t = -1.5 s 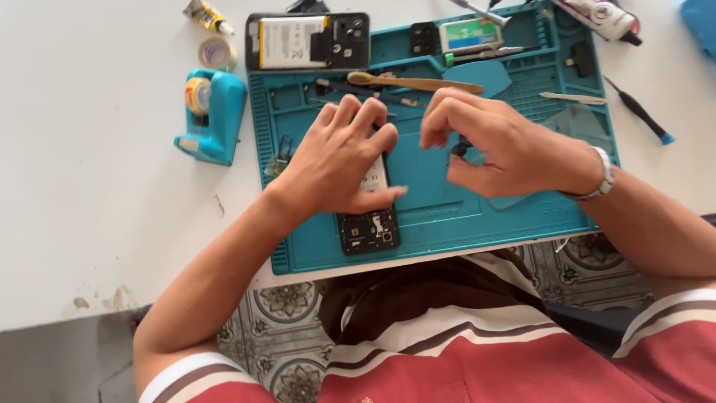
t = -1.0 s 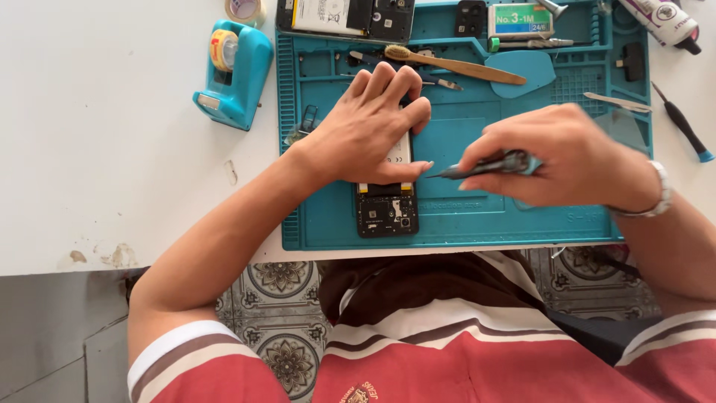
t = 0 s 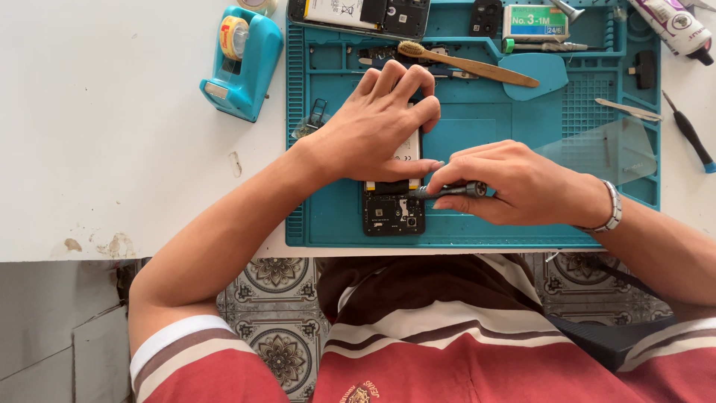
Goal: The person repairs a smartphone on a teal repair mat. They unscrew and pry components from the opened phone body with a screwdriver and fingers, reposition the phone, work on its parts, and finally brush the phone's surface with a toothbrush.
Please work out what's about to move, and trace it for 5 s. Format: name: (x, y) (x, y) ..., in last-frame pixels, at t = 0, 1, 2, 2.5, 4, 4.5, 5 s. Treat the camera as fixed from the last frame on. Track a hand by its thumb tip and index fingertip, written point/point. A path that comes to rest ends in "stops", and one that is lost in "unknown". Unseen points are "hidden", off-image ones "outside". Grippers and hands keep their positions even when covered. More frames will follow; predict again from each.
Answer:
dark grey precision screwdriver: (450, 190) hidden (465, 320) (447, 273) outside outside outside
left hand: (435, 168)/(418, 125) (398, 229)/(411, 199) (465, 231)/(474, 177) (443, 233)/(448, 175) (682, 213)/(676, 200) (681, 217)/(669, 201) (684, 205)/(671, 192)
right hand: (445, 210)/(438, 191) (369, 319)/(344, 287) (474, 317)/(439, 311) (462, 262)/(450, 251) outside outside outside

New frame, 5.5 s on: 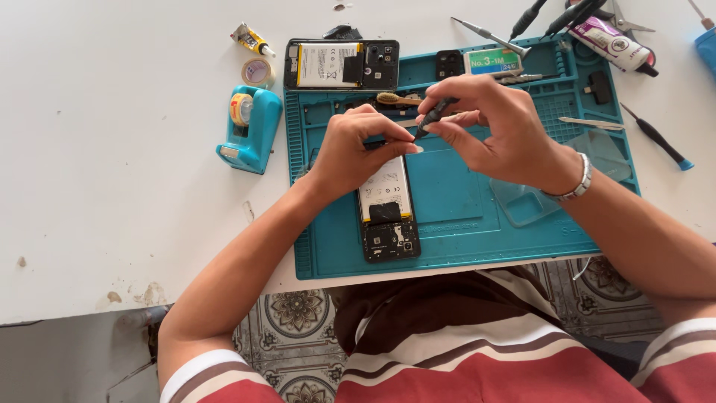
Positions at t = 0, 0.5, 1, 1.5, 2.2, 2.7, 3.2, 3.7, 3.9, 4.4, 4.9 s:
dark grey precision screwdriver: (433, 116) (466, 114) (461, 117) (460, 120) (429, 135) (359, 206) (359, 207) (348, 220) (351, 222) (356, 221) (365, 220)
left hand: (413, 150)/(409, 140) (423, 140)/(414, 135) (421, 143)/(412, 138) (422, 145)/(414, 140) (404, 181)/(399, 145) (384, 179)/(382, 163) (385, 178)/(384, 163) (384, 181)/(383, 164) (387, 182)/(385, 164) stops
right hand: (435, 126)/(433, 88) (466, 126)/(492, 88) (462, 128)/(486, 93) (458, 133)/(483, 100) (425, 148)/(447, 107) (364, 222)/(359, 192) (364, 222)/(356, 191) (362, 239)/(341, 217) (368, 237)/(346, 221) (376, 239)/(352, 225) (378, 232)/(358, 219)

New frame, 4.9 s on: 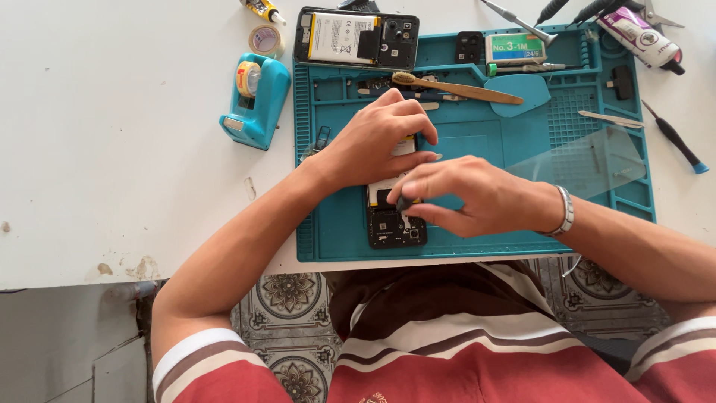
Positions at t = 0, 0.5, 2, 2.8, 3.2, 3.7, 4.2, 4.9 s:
dark grey precision screwdriver: (405, 201) (399, 171) (581, 61) (570, 61) (565, 68) (548, 77) (491, 79) (392, 159)
left hand: (429, 160)/(428, 142) (411, 160)/(421, 136) (494, 135)/(486, 125) (492, 129)/(483, 122) (491, 130)/(482, 124) (490, 131)/(482, 122) (414, 189)/(436, 56) (377, 176)/(390, 78)
right hand: (416, 217)/(400, 201) (408, 182)/(414, 141) (565, 83)/(644, 13) (551, 87)/(626, 21) (547, 95)/(617, 31) (531, 105)/(587, 47) (482, 94)/(530, 41) (395, 176)/(395, 138)

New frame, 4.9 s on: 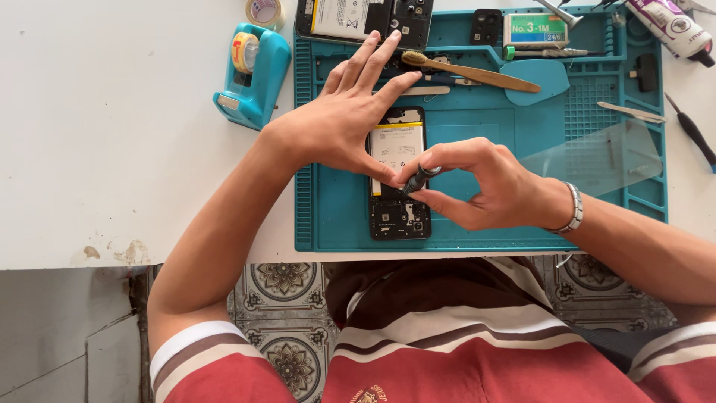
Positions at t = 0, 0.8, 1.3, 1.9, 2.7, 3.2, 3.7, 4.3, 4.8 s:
dark grey precision screwdriver: (418, 179) (404, 191) (396, 203) (397, 216) (407, 209) (405, 235) (414, 247) (410, 238) (411, 236)
left hand: (393, 188)/(413, 73) (387, 192)/(406, 77) (388, 191)/(409, 75) (388, 198)/(408, 86) (391, 199)/(410, 82) (393, 210)/(414, 94) (400, 220)/(418, 97) (396, 214)/(414, 95) (396, 211)/(415, 94)
right hand: (419, 197)/(426, 157) (408, 207)/(403, 178) (410, 220)/(393, 196) (402, 239)/(391, 222) (411, 223)/(397, 208) (424, 236)/(403, 239) (428, 267)/(416, 254) (426, 257)/(413, 243) (423, 247)/(411, 240)

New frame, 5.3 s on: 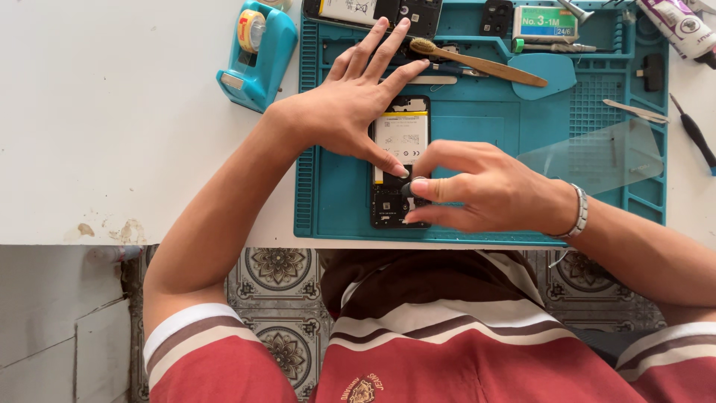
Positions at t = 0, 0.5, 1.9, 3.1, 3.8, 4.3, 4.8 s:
dark grey precision screwdriver: (409, 189) (418, 173) (406, 124) (385, 170) (380, 179) (369, 180) (358, 191)
left hand: (398, 177)/(422, 61) (394, 178)/(418, 61) (372, 169)/(394, 45) (391, 95)/(393, 87) (394, 100)/(393, 90) (391, 106)/(393, 97) (391, 105)/(394, 97)
right hand: (413, 214)/(409, 185) (423, 190)/(421, 176) (406, 146)/(416, 80) (386, 188)/(377, 145) (381, 196)/(384, 168) (373, 196)/(360, 162) (375, 216)/(356, 197)

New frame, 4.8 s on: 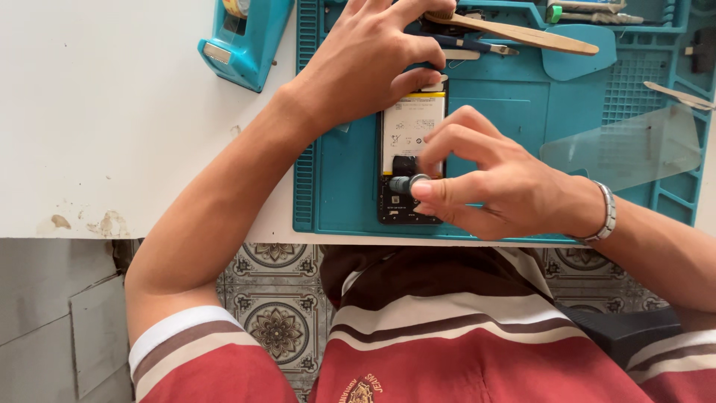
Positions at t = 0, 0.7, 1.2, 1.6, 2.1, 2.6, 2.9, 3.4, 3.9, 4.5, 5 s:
dark grey precision screwdriver: (406, 185) (405, 179) (398, 192) (400, 187) (434, 161) (431, 166) (431, 168) (426, 180) (433, 188) stops
left hand: (431, 77)/(435, 68) (429, 79)/(429, 71) (431, 86)/(428, 73) (426, 92)/(424, 77) (415, 99)/(411, 82) stops
right hand: (421, 212)/(409, 194) (417, 226)/(404, 185) (416, 235)/(402, 208) (413, 216)/(408, 194) (432, 180)/(440, 143) (429, 185)/(432, 149) (429, 186)/(426, 150) (429, 214)/(420, 184) (463, 223)/(447, 199) (463, 223)/(452, 201) (452, 214)/(449, 191)

